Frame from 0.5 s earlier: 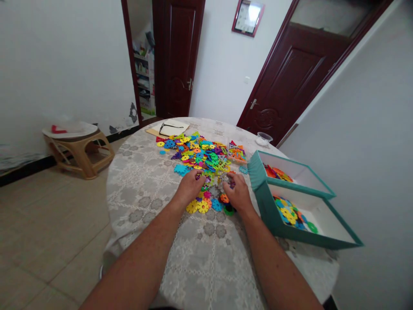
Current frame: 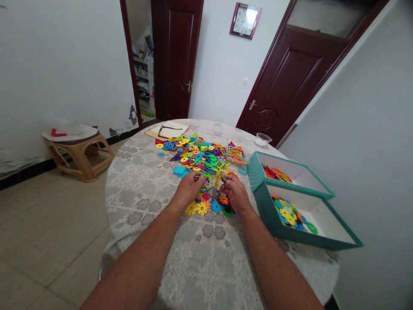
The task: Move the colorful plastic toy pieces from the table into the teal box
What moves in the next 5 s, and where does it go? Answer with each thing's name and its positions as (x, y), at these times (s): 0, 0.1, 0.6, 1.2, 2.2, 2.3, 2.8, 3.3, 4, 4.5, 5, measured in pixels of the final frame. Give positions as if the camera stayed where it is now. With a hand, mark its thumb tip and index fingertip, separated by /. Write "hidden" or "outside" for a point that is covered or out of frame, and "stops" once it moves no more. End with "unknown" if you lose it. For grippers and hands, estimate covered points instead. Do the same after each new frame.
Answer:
gray plastic frame pieces: (221, 182) (220, 182) (218, 181) (218, 182) (212, 180) (213, 183) (237, 173) (277, 169) hidden hidden hidden
lime green plastic frame piece: hidden hidden hidden hidden hidden hidden (223, 171) (223, 171) (220, 174) (213, 190) (223, 184)
left hand: (204, 179)/(205, 176) (206, 178)/(206, 176) (208, 176)/(207, 174) (211, 179)/(210, 175) (211, 176)/(211, 172) (211, 176)/(213, 173) (210, 173)/(214, 171) (180, 161)/(188, 165) (178, 161)/(187, 165) (175, 161)/(185, 165) (167, 160)/(179, 163)
right hand: (226, 182)/(222, 177) (226, 183)/(221, 178) (222, 185)/(220, 178) (221, 182)/(223, 175) (212, 183)/(212, 176) (209, 185)/(209, 177) (236, 174)/(235, 173) (280, 164)/(282, 160) (221, 179)/(222, 173) (211, 194)/(212, 183) (222, 189)/(218, 179)

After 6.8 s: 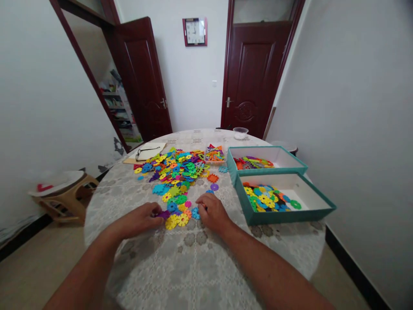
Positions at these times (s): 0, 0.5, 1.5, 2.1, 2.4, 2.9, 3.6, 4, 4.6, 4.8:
purple square plastic piece: (163, 214) (181, 197) hidden hidden hidden hidden hidden hidden hidden hidden
bunch of yellow, red and blue plastic gears: hidden hidden hidden (201, 211) (205, 209) (209, 199) (206, 202) (207, 200) (203, 196) (200, 197)
left hand: (165, 218)/(164, 216) (183, 200)/(186, 197) (178, 211)/(172, 188) (191, 227)/(178, 202) (208, 220)/(196, 196) (209, 201)/(205, 185) (196, 210)/(195, 201) (193, 204)/(194, 202) (190, 194)/(192, 192) (192, 193)/(194, 191)
right hand: (202, 206)/(197, 205) (206, 202)/(200, 201) (211, 198)/(205, 197) (220, 194)/(216, 186) (216, 196)/(211, 187) (217, 191)/(212, 185) (215, 198)/(213, 199) (216, 195)/(216, 197) (210, 193)/(211, 198) (204, 196)/(207, 204)

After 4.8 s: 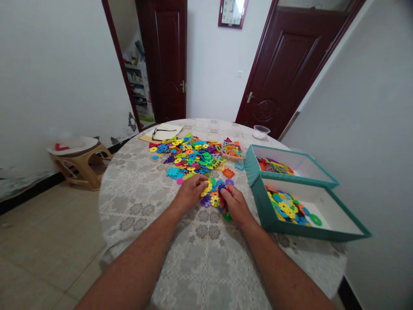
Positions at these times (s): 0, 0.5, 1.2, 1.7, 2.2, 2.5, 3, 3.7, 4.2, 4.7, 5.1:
bunch of yellow, red and blue plastic gears: (215, 189) (217, 194) (251, 177) (263, 186) (273, 194) stops
dark purple plastic triangle: hidden hidden (228, 200) (228, 200) (228, 200) (227, 198) (227, 200) (227, 167) hidden hidden hidden
left hand: (208, 183)/(209, 182) (215, 190)/(219, 183) (207, 182)/(209, 182) (204, 183)/(206, 183) (212, 202)/(211, 193) (210, 202)/(212, 193) (209, 204)/(211, 191) (209, 203)/(209, 194) (208, 207)/(210, 193) (205, 204)/(209, 194) (204, 205)/(210, 195)
right hand: (221, 189)/(222, 198) (218, 190)/(217, 193) (251, 181)/(249, 173) (278, 180)/(273, 173) (228, 207)/(231, 203) (228, 204)/(229, 200) (231, 206)/(229, 198) (229, 169)/(229, 169) (225, 185)/(221, 184) (225, 217)/(227, 213) (221, 212)/(221, 211)

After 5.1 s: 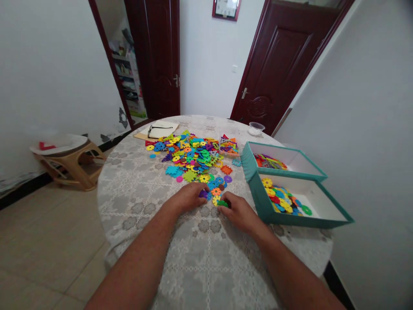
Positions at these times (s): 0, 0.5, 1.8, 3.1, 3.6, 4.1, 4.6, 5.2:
bunch of purple and green plastic gears: (214, 199) (211, 196) (210, 197) (205, 195) (215, 191) (219, 193) (244, 197) (279, 203)
left hand: (204, 202)/(209, 192) (206, 202)/(209, 191) (205, 202)/(208, 193) (209, 198)/(205, 196) (216, 187)/(216, 185) (217, 190)/(224, 184) (207, 197)/(209, 192) (205, 207)/(207, 204)
right hand: (221, 207)/(221, 207) (217, 202)/(220, 194) (216, 207)/(215, 197) (214, 198)/(213, 198) (220, 194)/(217, 186) (219, 188)/(216, 188) unknown

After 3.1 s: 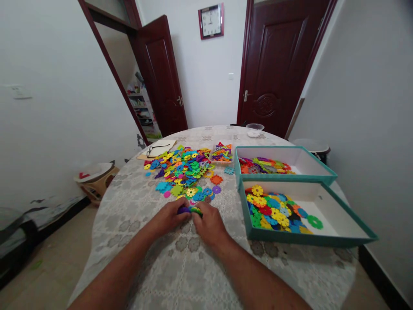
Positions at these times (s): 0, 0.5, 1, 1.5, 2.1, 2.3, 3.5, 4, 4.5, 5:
bunch of purple and green plastic gears: (190, 209) (199, 205) (202, 207) (229, 210) (270, 215) stops
bunch of blue and orange plastic gears: hidden hidden hidden (199, 203) (199, 203) (201, 199) (202, 216) (197, 218) stops
left hand: (191, 214)/(188, 212) (192, 202)/(197, 199) (194, 205)/(204, 198) (188, 212)/(192, 207) (188, 223)/(191, 220) (188, 221)/(192, 214) (190, 215)/(191, 210) (189, 213)/(191, 211) (187, 214)/(192, 212) (188, 219)/(194, 215)
right hand: (197, 213)/(195, 213) (200, 209)/(200, 200) (194, 203)/(196, 202) unknown

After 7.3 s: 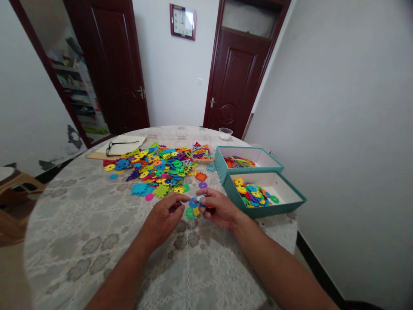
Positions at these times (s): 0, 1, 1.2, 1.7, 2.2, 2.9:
bunch of blue and orange plastic gears: (204, 206) (247, 196) stops
small yellow plastic disc: (196, 211) (196, 211) (198, 216) (195, 221) (195, 212) (194, 213)
left hand: (183, 206)/(189, 200) (188, 222)/(190, 211) (189, 222)/(190, 213) (189, 220)/(189, 213) (191, 220)/(190, 214) (171, 219)/(173, 217)
right hand: (201, 200)/(199, 193) (200, 222)/(197, 213) (199, 223)/(199, 216) (199, 226)/(199, 222) (198, 211)/(196, 212) (196, 217)/(195, 212)

